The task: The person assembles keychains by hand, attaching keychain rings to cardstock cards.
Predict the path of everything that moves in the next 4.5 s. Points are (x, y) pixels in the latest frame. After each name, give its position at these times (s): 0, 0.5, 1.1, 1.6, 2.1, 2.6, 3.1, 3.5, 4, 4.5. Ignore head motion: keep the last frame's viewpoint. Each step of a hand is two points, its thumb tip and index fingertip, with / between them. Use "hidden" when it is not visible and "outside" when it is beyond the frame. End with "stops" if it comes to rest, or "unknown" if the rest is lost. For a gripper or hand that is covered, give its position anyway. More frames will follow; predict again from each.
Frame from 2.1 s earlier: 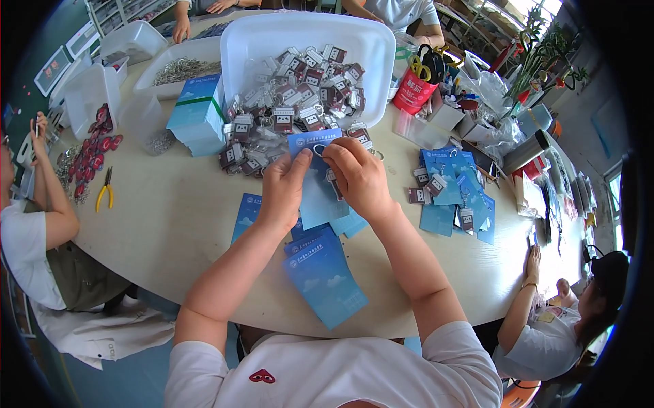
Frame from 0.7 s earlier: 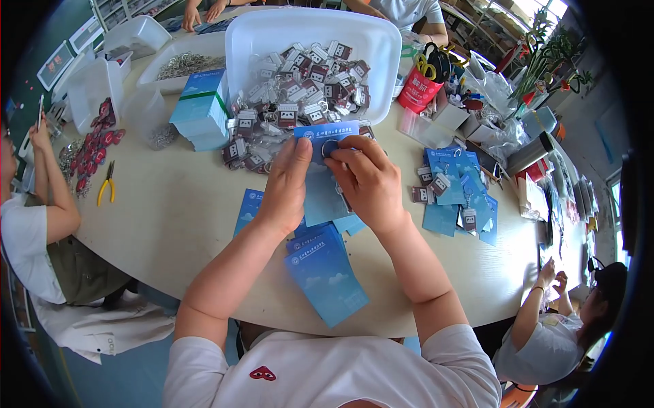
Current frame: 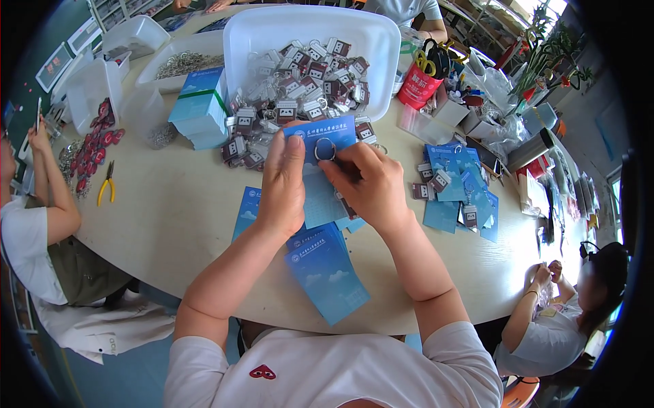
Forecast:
blue backing card: (322, 173) (317, 165) (462, 166) (463, 182) stops
brown cup keychain: (346, 203) (320, 195) hidden hidden hidden hidden hidden hidden hidden hidden
blue backing card: hidden (350, 214) (350, 214) (349, 187) (327, 178) (329, 170) (325, 183) (318, 182) (318, 177) (327, 179)
brown cup keychain: hidden hidden (380, 169) (377, 168) (390, 160) (352, 153) (341, 171) (326, 167) (328, 170) (327, 205)
left hand: (294, 135)/(312, 126) (279, 133)/(299, 123) (318, 197)/(294, 182) (316, 179)/(302, 158) (295, 143)/(289, 148) (296, 133)/(298, 141) (301, 138)/(301, 143) (292, 133)/(294, 139) (290, 135)/(292, 141) (295, 142)/(298, 143)
right hand: (328, 166)/(344, 159) (328, 150)/(363, 152) (472, 140)/(482, 130) (383, 156)/(383, 154) (392, 119)/(387, 123) (336, 150)/(343, 139) (314, 178)/(335, 163) (312, 174)/(329, 166) (309, 169)/(332, 166) (327, 160)/(345, 165)

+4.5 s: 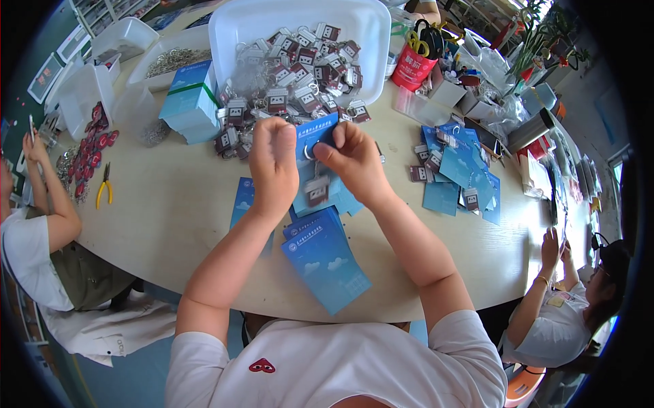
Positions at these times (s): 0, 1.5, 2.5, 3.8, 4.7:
blue backing card: (317, 163) (466, 160) stops
brown cup keychain: (318, 190) (472, 179) stops
blue backing card: hidden (312, 163) (288, 156) (298, 150) (309, 157)
brown cup keychain: hidden hidden hidden (361, 124) (313, 138)
left hand: (285, 128)/(289, 129) (291, 122)/(285, 130) (276, 113)/(275, 125) (287, 125)/(285, 121) (288, 124)/(293, 127)
right hand: (320, 145)/(339, 149) (337, 130)/(340, 133) outside (366, 112)/(357, 117) (308, 147)/(309, 140)

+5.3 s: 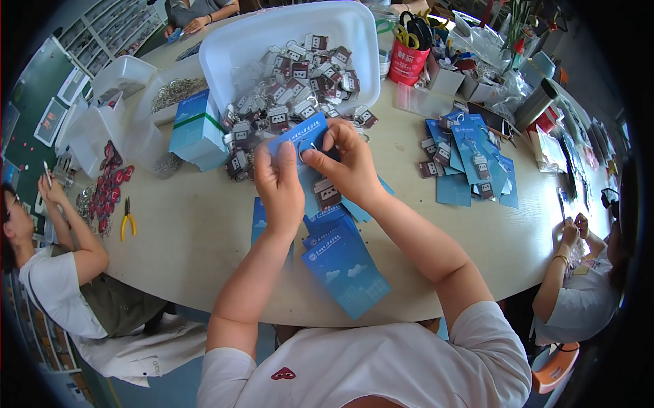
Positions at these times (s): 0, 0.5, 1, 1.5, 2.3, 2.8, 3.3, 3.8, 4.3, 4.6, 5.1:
blue backing card: (312, 163) (459, 133) (457, 146) (457, 146) (457, 146) (457, 146) hidden hidden hidden hidden hidden
brown cup keychain: (326, 192) (455, 156) (451, 155) (451, 155) (451, 155) (451, 155) hidden hidden hidden hidden hidden
blue backing card: (363, 206) (363, 206) (330, 163) (314, 167) (304, 165) (373, 125) (467, 152) stops
brown cup keychain: hidden hidden (354, 126) (330, 156) (310, 166) (368, 167) (479, 163) stops
blue backing card: hidden hidden (361, 189) (361, 189) (361, 189) (361, 189) (361, 189) (331, 162) (309, 171) (314, 182) (315, 182)
brown cup keychain: hidden (366, 118) (366, 118) (366, 118) (366, 118) (366, 120) (366, 122) (370, 124) (344, 144) (331, 161) (329, 166)
left hand: (283, 143)/(290, 143) (332, 178)/(309, 155) (304, 149)/(296, 148) (293, 140)/(292, 142) (277, 138)/(278, 138) (325, 156)/(318, 158) (323, 178)/(306, 162) (294, 144)/(288, 147) (285, 135)/(285, 141) (294, 139)/(291, 143) (292, 138)/(290, 143)
right hand: (307, 150)/(324, 142) (458, 116)/(462, 106) (363, 135)/(364, 131) (322, 147)/(324, 132) (308, 178)/(320, 172) (382, 105)/(392, 102) (382, 127)/(378, 122) (376, 108)/(372, 109) (342, 134)/(342, 134) (316, 166)/(323, 151) (311, 174)/(325, 162)

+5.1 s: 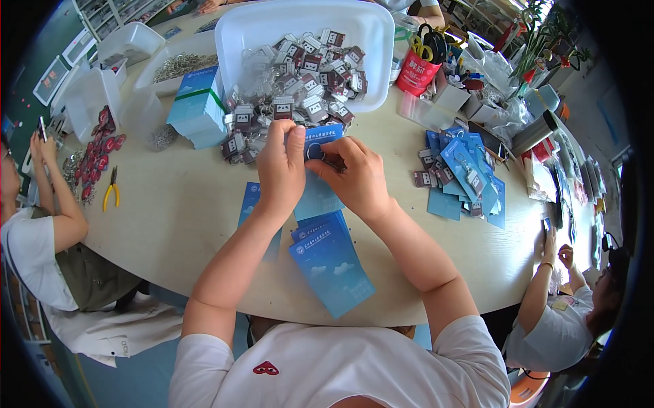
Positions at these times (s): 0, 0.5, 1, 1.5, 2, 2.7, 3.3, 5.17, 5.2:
blue backing card: (319, 173) (318, 155) (459, 145) (462, 167) (462, 167) (462, 167) (462, 167) hidden hidden
brown cup keychain: (332, 161) (315, 189) (458, 169) hidden hidden hidden hidden hidden hidden
blue backing card: (351, 176) (351, 176) (351, 176) (289, 139) (295, 150) (315, 156) (314, 158) (430, 172) (430, 172)
brown cup keychain: hidden hidden hidden (338, 128) (345, 111) (338, 161) (325, 145) hidden hidden
left hand: (300, 127)/(296, 131) (291, 129)/(288, 131) (312, 169)/(293, 143) (266, 118)/(268, 118) (280, 117)/(281, 120) (304, 127)/(306, 124) (296, 120)/(301, 118) (317, 289)/(344, 248) (317, 306)/(355, 268)
right hand: (312, 166)/(328, 156) (317, 153)/(339, 153) (475, 122)/(475, 118) (337, 130)/(339, 125) (364, 104)/(356, 109) (325, 121)/(325, 118) (313, 136)/(320, 126) (363, 189)/(371, 181) (363, 187)/(370, 180)

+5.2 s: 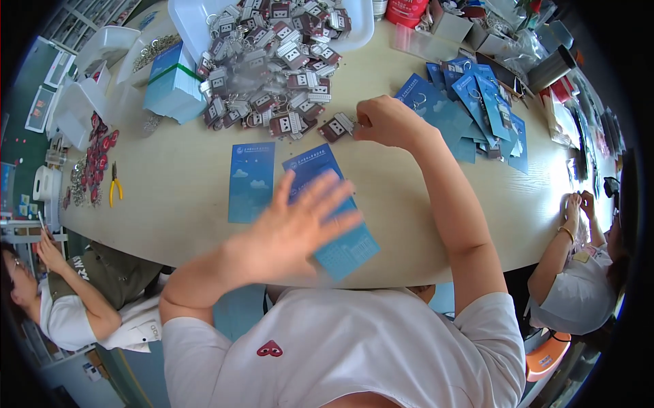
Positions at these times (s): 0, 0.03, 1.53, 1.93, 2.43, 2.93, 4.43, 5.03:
blue backing card: hidden hidden (301, 158) (306, 150) (314, 142) (322, 145) (320, 142) (322, 152)
brown cup keychain: (335, 128) (334, 128) (365, 106) (332, 116) (335, 113) (335, 116) (328, 120) (328, 129)
left hand: (317, 251)/(341, 204) (320, 270)/(355, 225) (262, 119)/(267, 124) (265, 107)/(264, 110) (265, 99)/(278, 104) (283, 106)/(304, 114) (271, 111)/(272, 115) (272, 112)/(271, 116)
right hand: (361, 134)/(369, 125) (360, 132)/(368, 123) (360, 79)/(361, 90) (324, 111)/(329, 100) (310, 128)/(321, 101) (307, 128)/(325, 104) (306, 134)/(316, 108) (307, 143)/(322, 122)

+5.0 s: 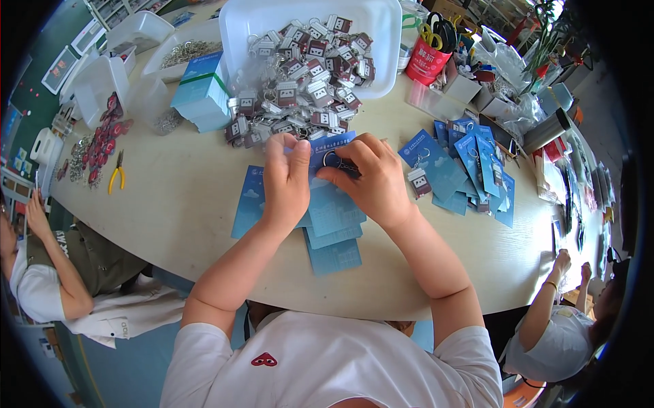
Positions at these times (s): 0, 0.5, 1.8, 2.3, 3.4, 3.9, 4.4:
blue backing card: (332, 186) (328, 186) (475, 196) stops
brown cup keychain: (347, 166) (332, 167) (470, 216) stops
blue backing card: (335, 235) (335, 235) (328, 184) (319, 165) (286, 151) (281, 155) (272, 144)
brown cup keychain: hidden hidden hidden (345, 108) (301, 155) (304, 166) (286, 170)
left hand: (301, 141)/(298, 145) (295, 134)/(292, 136) (304, 166)/(294, 154) (286, 133)/(288, 141) (270, 125)/(267, 120) (270, 130)/(272, 124) (251, 126)/(251, 121)
right hand: (326, 175)/(343, 158) (328, 173)/(340, 167) (361, 137)/(361, 131) (358, 117)/(356, 110) (304, 134)/(308, 117) (290, 149)/(304, 130) (286, 161)/(308, 144)

